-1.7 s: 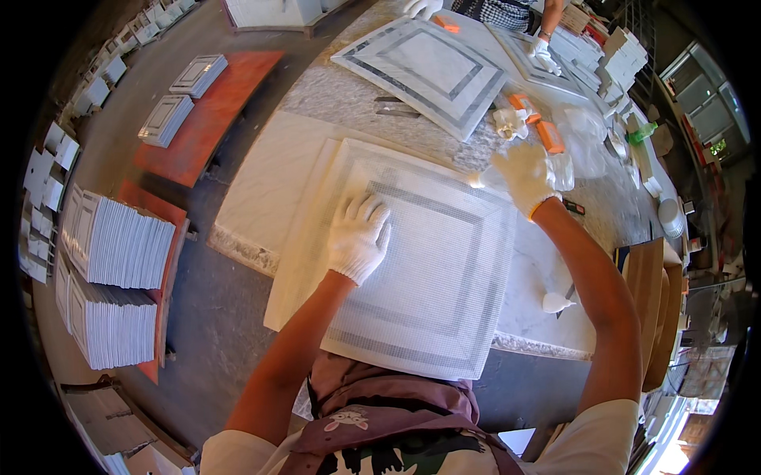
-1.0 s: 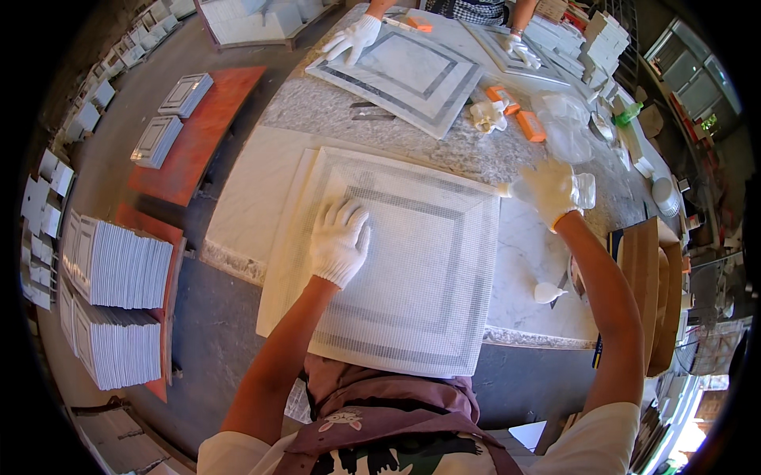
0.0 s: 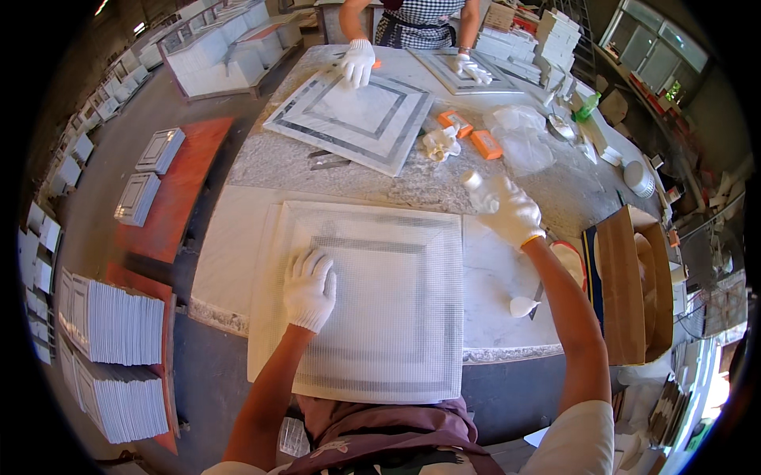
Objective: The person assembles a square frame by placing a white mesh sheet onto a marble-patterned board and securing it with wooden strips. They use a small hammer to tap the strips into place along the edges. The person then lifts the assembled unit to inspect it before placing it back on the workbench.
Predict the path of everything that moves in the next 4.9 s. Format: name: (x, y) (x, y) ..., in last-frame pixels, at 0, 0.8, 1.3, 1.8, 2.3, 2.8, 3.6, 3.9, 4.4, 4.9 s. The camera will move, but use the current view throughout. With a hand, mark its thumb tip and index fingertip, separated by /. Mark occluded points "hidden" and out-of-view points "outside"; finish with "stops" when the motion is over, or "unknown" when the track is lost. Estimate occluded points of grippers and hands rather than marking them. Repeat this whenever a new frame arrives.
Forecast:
clear plastic bottle: (490, 202) (581, 208) (580, 208) (572, 209) stops
left hand: (332, 275)/(329, 261) (331, 276)/(329, 263) (335, 274)/(331, 261) (335, 271)/(331, 257) (330, 239)/(329, 218) (339, 230)/(344, 207) (338, 225)/(339, 219) (341, 221)/(341, 215) stops
right hand: (482, 216)/(496, 184) (568, 196)/(591, 202) (581, 198)/(607, 201) (442, 221)/(450, 191) (417, 235)/(418, 206) (414, 236)/(419, 212) (420, 239)/(416, 222) (411, 228)/(412, 215) (395, 226)/(396, 216) (398, 228)/(398, 213)

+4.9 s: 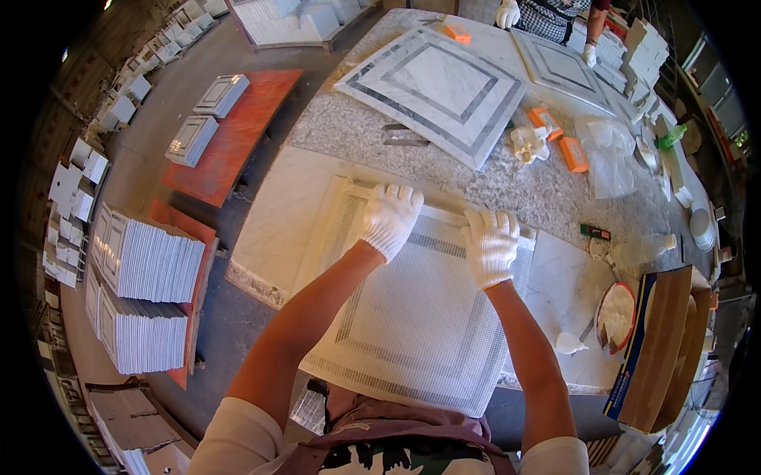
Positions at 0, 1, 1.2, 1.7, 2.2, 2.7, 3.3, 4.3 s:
long white marble strip: (444, 215) (439, 217) (436, 216) (423, 214) (438, 218) stops
left hand: (403, 207)/(409, 197) (404, 213)/(407, 199) (373, 200)/(374, 183) (359, 204)/(357, 191) (355, 194)/(356, 189) (361, 186)/(367, 182) (355, 185)/(370, 182) (358, 187)/(375, 180)
right hand: (468, 228)/(471, 213) (466, 231)/(471, 217) (466, 231)/(471, 218) (456, 219)/(463, 208) (369, 201)/(369, 193) (360, 205)/(369, 192) stops

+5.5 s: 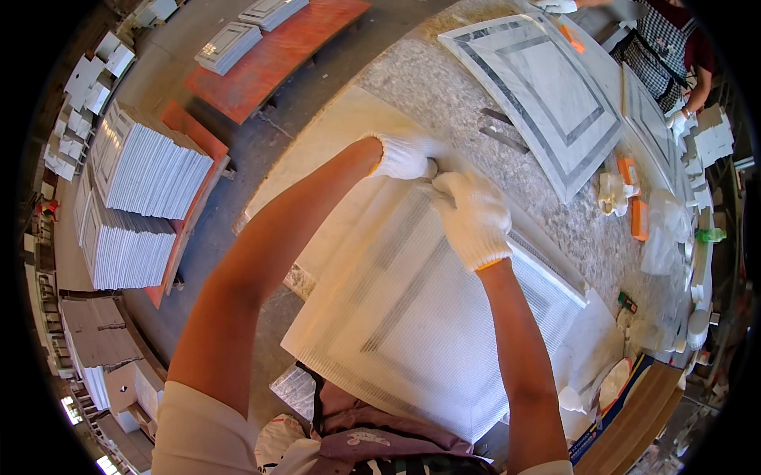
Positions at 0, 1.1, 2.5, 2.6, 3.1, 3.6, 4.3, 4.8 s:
long white marble strip: (511, 241) (499, 238) (497, 250) (498, 248) (502, 249) (507, 255) (508, 263) (497, 290)
left hand: (432, 174)/(442, 170) (434, 182)/(433, 174) (434, 182)/(434, 172) (435, 183)/(437, 172) (461, 179)/(456, 163) (486, 220)/(478, 208) (501, 237)/(498, 223) (499, 235)/(494, 221)
right hand: (436, 200)/(443, 187) (444, 212)/(449, 200) (459, 243)/(465, 220) (476, 249)/(484, 228) (477, 249)/(487, 237) (530, 272)/(537, 264) (522, 274)/(529, 268) (519, 298)/(525, 292)

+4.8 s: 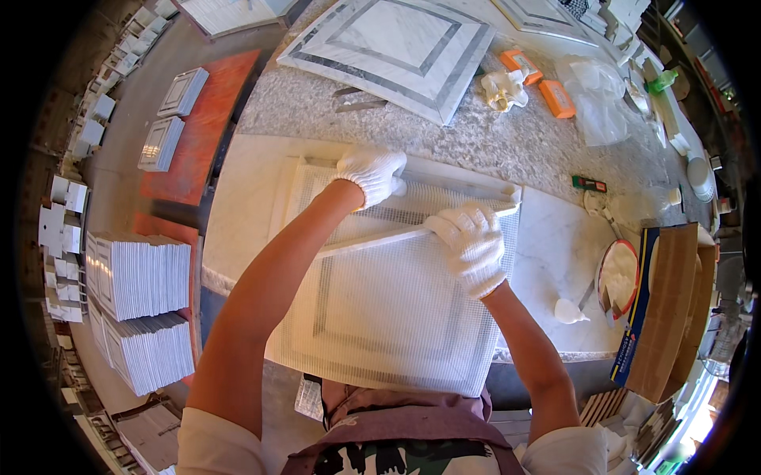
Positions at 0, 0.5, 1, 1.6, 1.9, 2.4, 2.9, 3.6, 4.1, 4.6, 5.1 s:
long white marble strip: (408, 234) (403, 237) (435, 295) (456, 332) (454, 343) (463, 317) (419, 308) (398, 317) (403, 316) (418, 307) (433, 298)
left hand: (398, 185)/(389, 176) (443, 198)/(433, 183) (446, 198)/(438, 186) (444, 202)/(434, 184) (444, 202)/(434, 186) (429, 202)/(421, 178) (367, 333)/(365, 318) (318, 352)/(305, 331) (334, 349)/(322, 329) (335, 348)/(322, 331) (350, 339)/(345, 323)
right hand: (439, 232)/(436, 223) (464, 227)/(467, 219) (488, 261)/(482, 251) (503, 276)/(494, 269) (500, 290)/(492, 288) (514, 279)/(512, 278) (490, 293)/(490, 288) (464, 325)/(468, 295) (407, 348)/(414, 312) (385, 380)/(381, 363) (577, 332)/(585, 325)

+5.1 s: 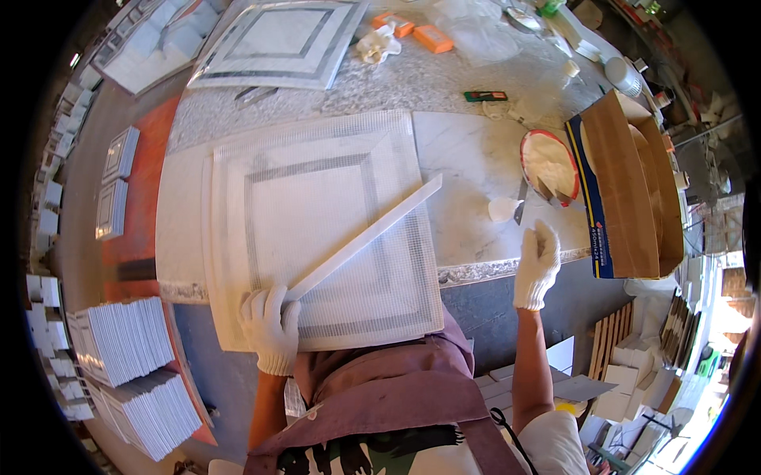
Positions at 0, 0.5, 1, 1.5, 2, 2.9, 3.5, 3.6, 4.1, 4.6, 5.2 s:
thin metal blade: (521, 201) (521, 201) (521, 201) (521, 201) (524, 235) (492, 244) (430, 159) (429, 159) (424, 158) (403, 180) (407, 186)
left hand: (294, 306)/(282, 288) (293, 302)/(282, 286) (294, 301)/(284, 287) (294, 301)/(285, 286) (294, 300)/(284, 285) (299, 301)/(287, 285) (321, 313)/(309, 302) stops
right hand: (528, 234)/(534, 225) (554, 203)/(563, 193) (553, 201)/(557, 196) (557, 217)/(563, 207) (521, 261)/(526, 253) (485, 264)/(484, 259) (442, 175)/(438, 158) (442, 173)/(437, 156) (439, 175)/(430, 154) (423, 196)/(417, 175) (424, 208)/(418, 186)

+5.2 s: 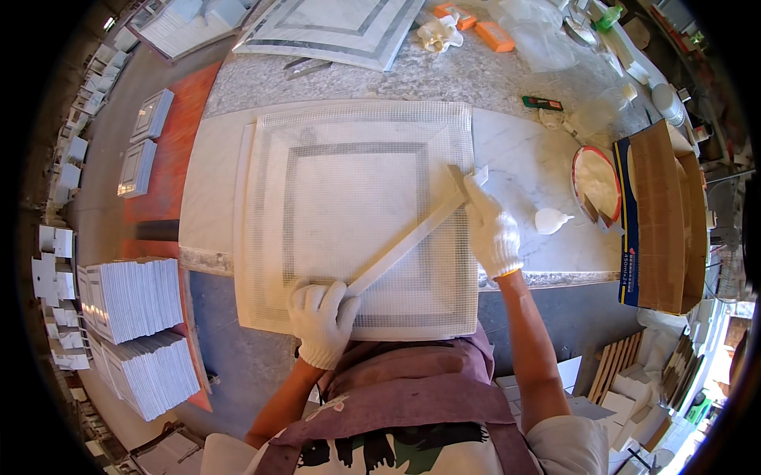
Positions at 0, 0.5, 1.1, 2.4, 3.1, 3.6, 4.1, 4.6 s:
long white marble strip: (411, 240) (410, 239) (416, 210) (396, 226) (396, 224) (390, 233) (385, 235) (382, 237)
thin metal blade: (459, 182) (449, 192) (487, 160) (433, 191) (381, 224) (390, 219) (407, 202) (347, 257)
left hand: (353, 299)/(344, 287) (356, 299)/(346, 287) (360, 261)/(349, 249) (333, 288)/(321, 274) (334, 288)/(325, 275) (328, 291)/(318, 282) stops
right hand: (474, 207)/(470, 183) (463, 214)/(461, 193) (493, 180)/(490, 159) (440, 217)/(442, 189) (399, 255)/(394, 232) (406, 245)/(403, 219) (416, 227)/(417, 202) (373, 273)/(365, 249)

